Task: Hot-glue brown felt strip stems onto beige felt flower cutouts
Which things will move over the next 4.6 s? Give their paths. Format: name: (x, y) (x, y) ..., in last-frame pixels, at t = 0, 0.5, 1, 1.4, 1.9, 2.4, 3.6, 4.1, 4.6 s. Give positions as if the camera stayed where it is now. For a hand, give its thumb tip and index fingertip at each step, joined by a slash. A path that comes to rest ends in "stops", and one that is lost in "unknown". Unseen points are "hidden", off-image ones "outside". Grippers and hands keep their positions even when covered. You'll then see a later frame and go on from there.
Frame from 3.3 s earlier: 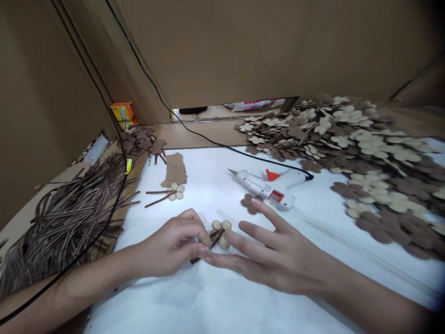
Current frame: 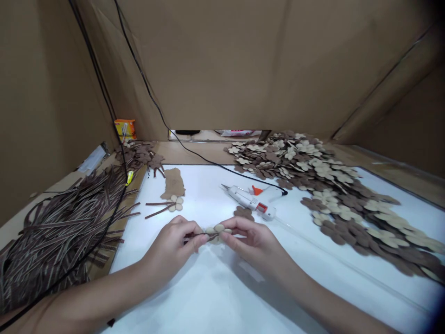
beige and brown felt flower with stems: (214, 233) (220, 232) (221, 232) (219, 233) (219, 237) (216, 238) (214, 242) (207, 243) (208, 245)
left hand: (205, 235)/(199, 251) (207, 239)/(199, 255) (211, 239)/(202, 257) (215, 245)/(203, 266) (213, 240)/(202, 263) (212, 237)/(201, 264) (217, 238)/(216, 242) (215, 233)/(206, 246) (221, 236)/(211, 245)
right hand: (220, 232)/(216, 232) (223, 224)/(219, 230) (223, 224)/(219, 227) (225, 225)/(226, 213) (221, 230)/(225, 214) (219, 231)/(216, 219) unknown

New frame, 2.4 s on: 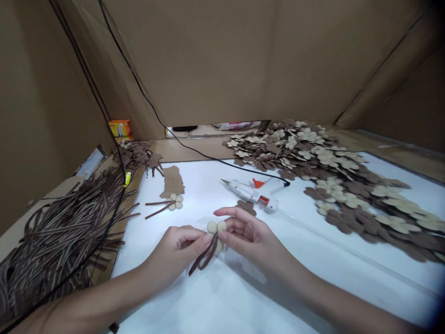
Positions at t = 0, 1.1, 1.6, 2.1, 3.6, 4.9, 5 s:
beige and brown felt flower with stems: (216, 236) (213, 239) (207, 241) (208, 243) (208, 237) (206, 235) (204, 234)
left hand: (211, 235)/(202, 263) (217, 236)/(216, 239) (215, 230)/(206, 244) (220, 233)/(211, 243) (214, 227)/(209, 245) (210, 228)/(209, 236) (209, 227)/(207, 234)

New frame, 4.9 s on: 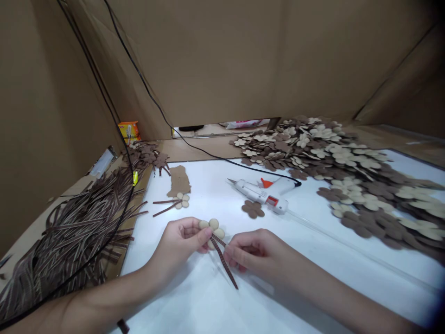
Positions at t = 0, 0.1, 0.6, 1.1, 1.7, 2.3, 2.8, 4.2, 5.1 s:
beige and brown felt flower with stems: (212, 234) (211, 233) (188, 241) (206, 227) (213, 216) (213, 219) (212, 216) hidden hidden
left hand: (216, 227)/(215, 235) (215, 226)/(213, 233) (195, 242)/(188, 238) (196, 220)/(207, 206) (224, 240)/(234, 239) (220, 233)/(230, 239) (213, 221)/(218, 219) (169, 218)/(176, 222) (168, 247)/(183, 253)
right hand: (227, 251)/(232, 271) (227, 244)/(232, 267) (214, 232)/(215, 248) (203, 227)/(207, 239) (213, 214)/(215, 228) (213, 216)/(228, 238) (213, 215)/(224, 236) unknown

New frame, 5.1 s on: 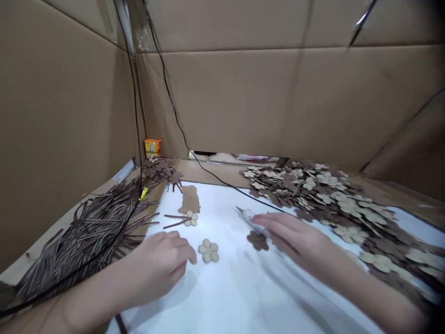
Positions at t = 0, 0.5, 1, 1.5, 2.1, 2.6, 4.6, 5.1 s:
white hot glue gun with orange trigger: (264, 225) (265, 228) (269, 273) (269, 278) (267, 275) (267, 274) hidden hidden
left hand: (179, 258)/(190, 268) (183, 258)/(188, 260) (195, 278)/(216, 257) (196, 277)/(216, 255) (196, 276)/(216, 255) (196, 277)/(215, 258) (179, 234)/(189, 231) (135, 250)/(128, 249)
right hand: (271, 234)/(251, 224) (279, 227)/(265, 220) (270, 266)/(261, 263) (268, 266)/(263, 267) (276, 260)/(264, 264) (274, 260)/(266, 265) unknown

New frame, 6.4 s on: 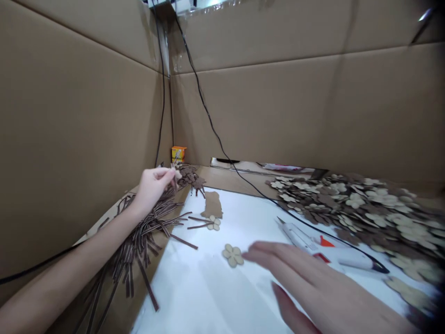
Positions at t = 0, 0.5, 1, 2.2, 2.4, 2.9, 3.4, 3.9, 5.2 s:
brown felt strip: (174, 185) (215, 216) (244, 253) (236, 262) (235, 253) (228, 248) (228, 252) (227, 249) (254, 276)
left hand: (177, 170)/(180, 178) (212, 197)/(216, 208) (230, 245)/(235, 248) (237, 250)/(230, 259) (238, 246)/(234, 253) (241, 248)/(231, 253) (240, 250)/(238, 254) (236, 247)/(232, 256) (241, 247)/(237, 247)

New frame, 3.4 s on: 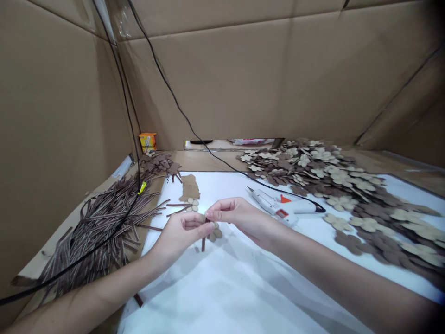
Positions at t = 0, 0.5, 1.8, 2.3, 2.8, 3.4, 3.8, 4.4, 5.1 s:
beige felt flower cutout: (213, 232) (213, 232) (213, 232) (213, 232) (213, 232) (213, 232) (215, 229) (222, 241) (226, 246)
brown felt strip: (205, 231) (203, 229) (230, 247) (230, 254) (231, 254) (219, 249) (225, 244) (237, 238) (238, 245)
left hand: (216, 226)/(215, 230) (212, 224)/(210, 233) (216, 223)/(213, 224) (223, 236)/(214, 248) (218, 233)/(211, 245) (216, 241)/(213, 256) (214, 231)/(216, 227) (223, 252)/(217, 237) (218, 251)/(230, 233)
right hand: (206, 214)/(207, 217) (207, 212)/(207, 222) (217, 229)/(216, 226) (217, 238)/(219, 222) (216, 233)/(214, 251) (216, 243)/(218, 263) (224, 241)/(226, 256) (240, 237)/(240, 250) (236, 245)/(242, 260)

